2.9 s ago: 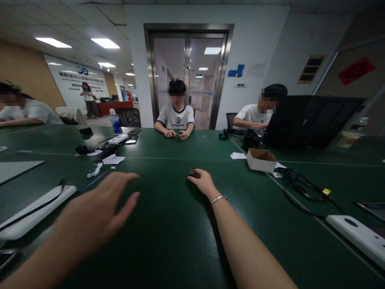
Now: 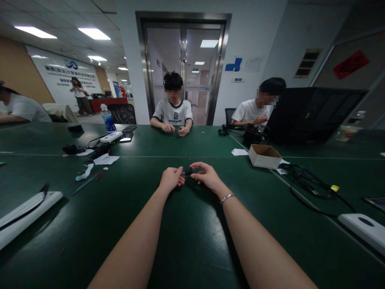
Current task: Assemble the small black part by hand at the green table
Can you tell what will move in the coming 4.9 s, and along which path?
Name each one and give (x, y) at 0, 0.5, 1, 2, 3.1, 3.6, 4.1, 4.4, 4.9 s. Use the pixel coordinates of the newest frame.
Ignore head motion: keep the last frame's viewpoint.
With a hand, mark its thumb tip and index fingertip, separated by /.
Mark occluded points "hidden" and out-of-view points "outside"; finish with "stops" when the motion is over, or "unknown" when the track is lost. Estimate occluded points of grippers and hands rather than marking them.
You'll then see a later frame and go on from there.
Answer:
right hand: (191, 176)/(190, 167) (188, 171)/(189, 168) (189, 167)/(189, 168) (187, 171)/(188, 164) (192, 163)/(194, 171) (190, 171)/(191, 165) (187, 175)/(190, 169) stops

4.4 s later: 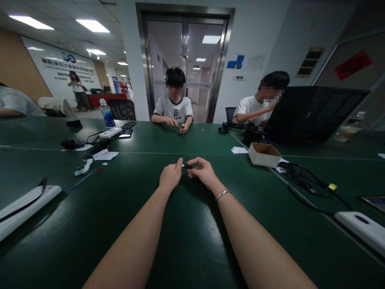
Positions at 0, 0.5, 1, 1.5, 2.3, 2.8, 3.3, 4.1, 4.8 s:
left hand: (182, 159)/(181, 176) (183, 161)/(182, 173) (185, 167)/(184, 164) (186, 165)/(184, 165) (185, 165)/(185, 170) (185, 164)/(185, 168) (186, 166)/(186, 168) (185, 169)/(186, 167) (187, 165)/(186, 169)
right hand: (187, 172)/(189, 165) (188, 171)/(189, 163) (190, 161)/(191, 163) stops

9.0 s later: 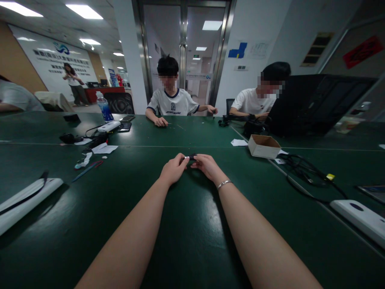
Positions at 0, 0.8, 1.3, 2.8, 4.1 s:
right hand: (191, 157)/(193, 158) (191, 157)/(192, 158) (191, 157)/(192, 158) (192, 156)/(194, 158) (183, 168)/(186, 164)

